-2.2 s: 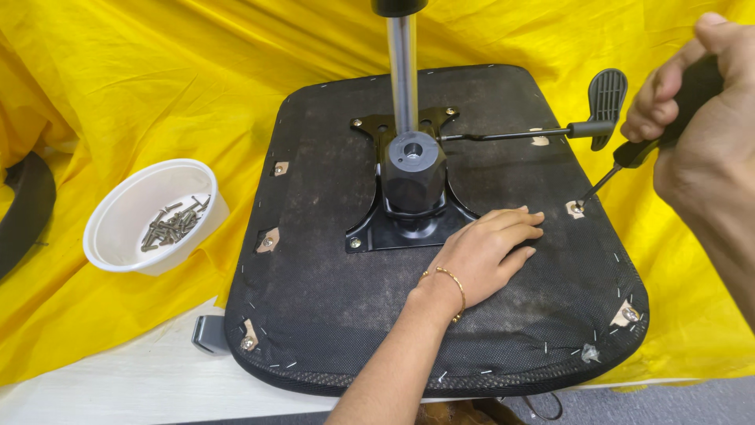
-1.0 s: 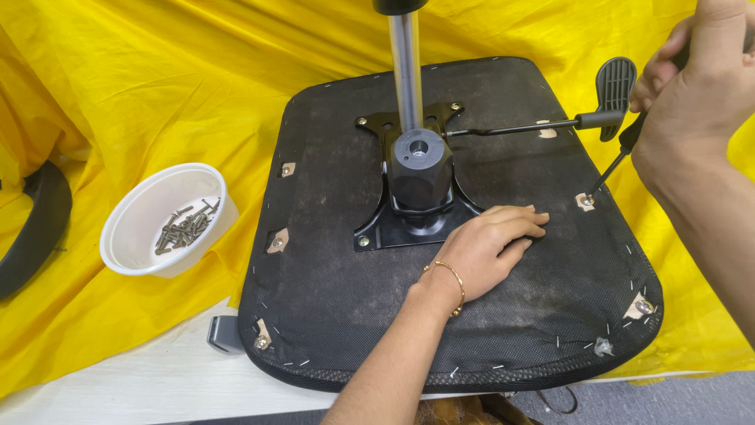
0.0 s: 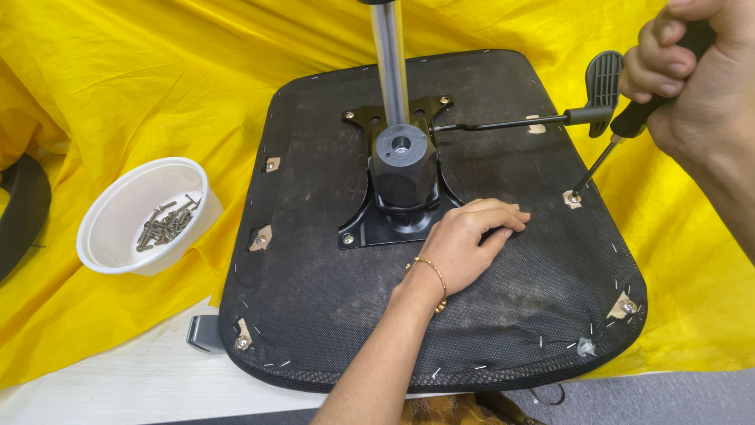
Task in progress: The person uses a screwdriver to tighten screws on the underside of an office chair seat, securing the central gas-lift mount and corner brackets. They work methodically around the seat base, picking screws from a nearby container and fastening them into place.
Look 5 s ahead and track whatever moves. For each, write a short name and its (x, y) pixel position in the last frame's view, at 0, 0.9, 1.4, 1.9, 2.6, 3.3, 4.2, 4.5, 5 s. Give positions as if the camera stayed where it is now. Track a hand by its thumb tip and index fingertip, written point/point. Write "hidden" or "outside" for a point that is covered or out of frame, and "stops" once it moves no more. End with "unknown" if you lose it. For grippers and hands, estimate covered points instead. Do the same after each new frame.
black-handled screwdriver: (637, 113) (678, 140) (649, 132) (640, 130) (623, 132) hidden (692, 119) (692, 64) (616, 50)
right hand: outside/(677, 45) outside/(752, 96) (702, 28)/(698, 76) (690, 22)/(685, 72) (678, 40)/(665, 79) unknown

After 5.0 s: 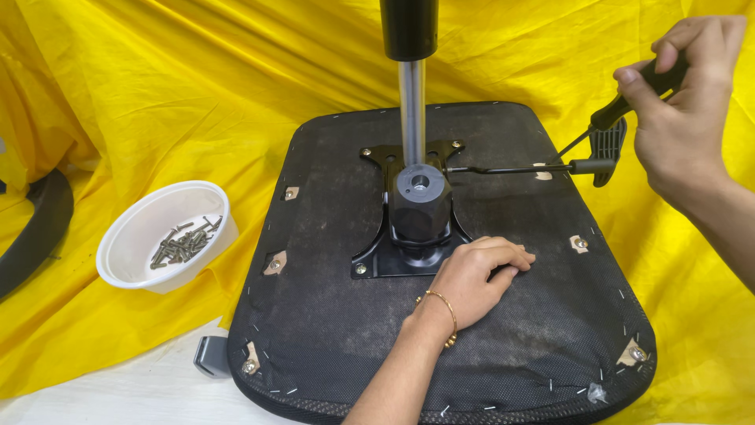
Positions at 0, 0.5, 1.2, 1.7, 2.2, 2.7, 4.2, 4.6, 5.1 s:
black-handled screwdriver: (616, 110) (594, 117) (584, 101) (595, 107) (594, 113) (594, 113) hidden (744, 279) outside
left hand: (517, 270)/(525, 269) (518, 271)/(525, 270) (516, 272)/(525, 270) (515, 272)/(523, 271) (516, 272)/(525, 270) (515, 272)/(524, 272) (568, 384)/(566, 296) stops
right hand: (631, 81)/(668, 78) (608, 89)/(632, 91) (584, 89)/(591, 60) (588, 89)/(608, 44) (592, 108)/(589, 81) (597, 109)/(606, 81) unknown

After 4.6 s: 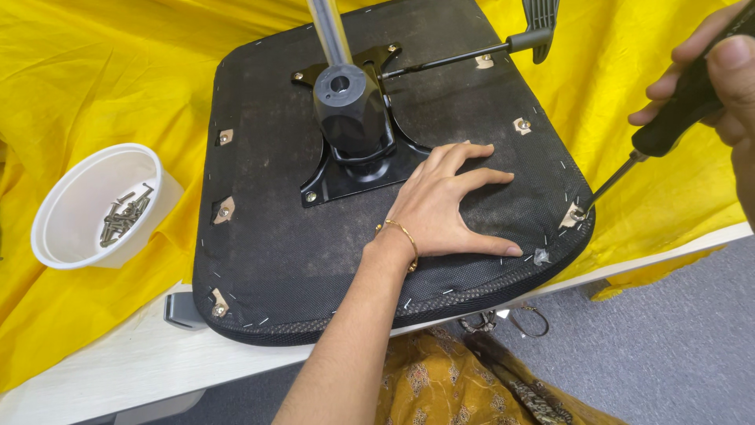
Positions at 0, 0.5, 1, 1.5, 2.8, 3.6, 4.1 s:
black-handled screwdriver: (663, 128) (667, 131) (646, 114) (659, 124) (680, 130) (672, 187) (685, 186)
left hand: (515, 259)/(508, 183) (516, 263)/(506, 185) (529, 229)/(511, 174) (518, 221)/(505, 177) (480, 185)/(489, 178) (478, 188)/(486, 183) (477, 188)/(485, 184)
right hand: (731, 65)/(684, 79) (723, 63)/(681, 74) (645, 74)/outside (694, 128)/(631, 56) (719, 137)/(693, 81) (705, 170)/(662, 155) (702, 159)/(665, 134)

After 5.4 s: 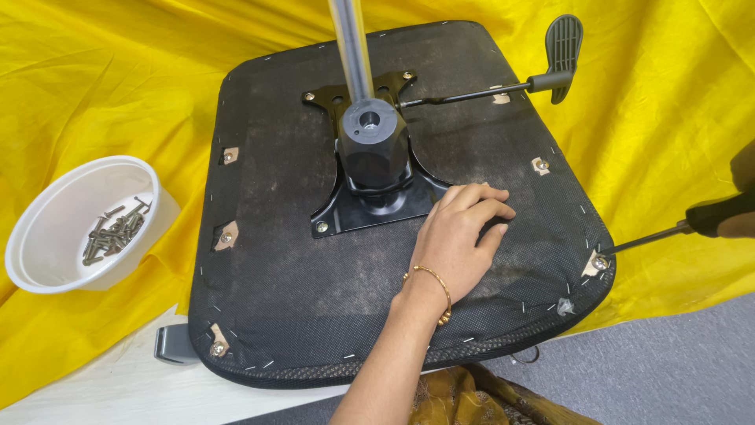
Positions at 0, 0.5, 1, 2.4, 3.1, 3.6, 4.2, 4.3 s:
black-handled screwdriver: hidden hidden (694, 206) (496, 141) (280, 168) (180, 197) (181, 171) (174, 167)
left hand: (504, 227)/(509, 219) (499, 226)/(506, 219) (493, 223)/(502, 220) (486, 227)/(492, 216) (338, 283)/(351, 263) (276, 253)/(216, 221) (275, 248)/(240, 222) (275, 247)/(241, 221)

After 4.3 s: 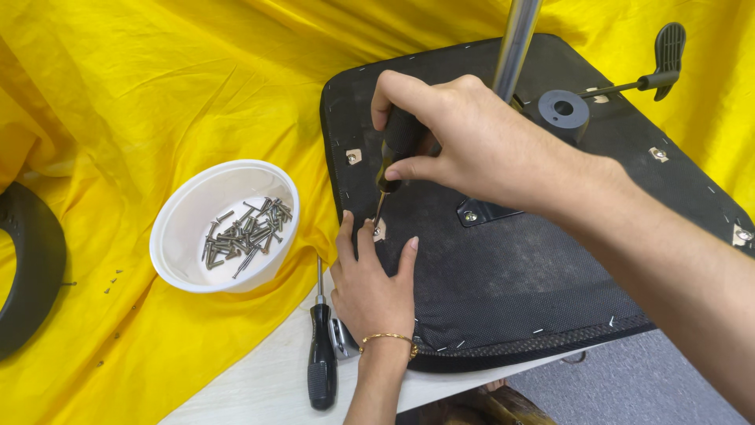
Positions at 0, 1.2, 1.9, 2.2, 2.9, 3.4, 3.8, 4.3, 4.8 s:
black-handled screwdriver: (396, 153) (425, 171) (417, 171) (406, 166) (358, 195) (361, 181) (364, 170) (373, 170) (382, 170)
right hand: (389, 177)/(388, 118) (414, 194)/(437, 149) (433, 185)/(409, 148) (422, 179)/(397, 146) (378, 200)/(363, 179) (376, 202)/(337, 168) (381, 180)/(355, 150) (385, 164)/(376, 153) (361, 169)/(358, 102)

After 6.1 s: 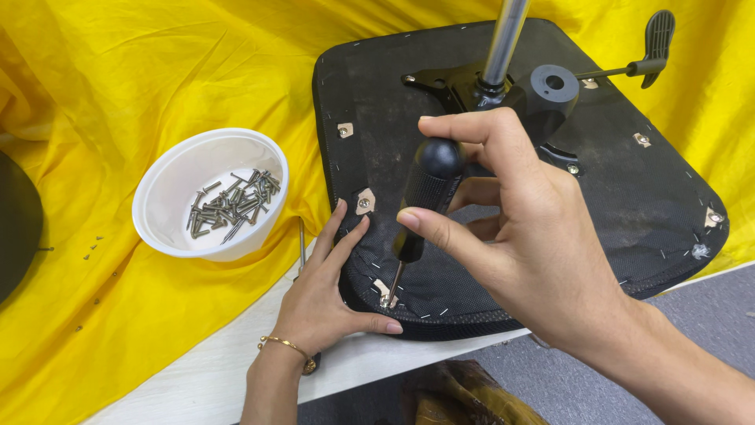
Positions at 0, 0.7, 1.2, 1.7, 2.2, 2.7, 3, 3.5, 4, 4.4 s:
black-handled screwdriver: (419, 213) (383, 245) (387, 237) (439, 250) (413, 214) (418, 243) (438, 250) (453, 186) (393, 51) (341, 48)
left hand: (398, 342)/(368, 224) (397, 339)/(359, 218) (401, 338)/(369, 230) (396, 334)/(368, 230) (398, 336)/(369, 228) (400, 341)/(370, 230) (397, 339)/(368, 232) (381, 270)/(361, 234) (380, 164)/(338, 140) (383, 155)/(332, 134)
right hand: (408, 214)/(436, 127) (401, 299)/(371, 229) (391, 287)/(377, 214) (417, 242)/(420, 279) (403, 93)/(430, 171) (446, 123)/(434, 212) (480, 120)/(466, 211) (512, 44)/(516, 148) outside/(415, 15) outside/(357, 25)

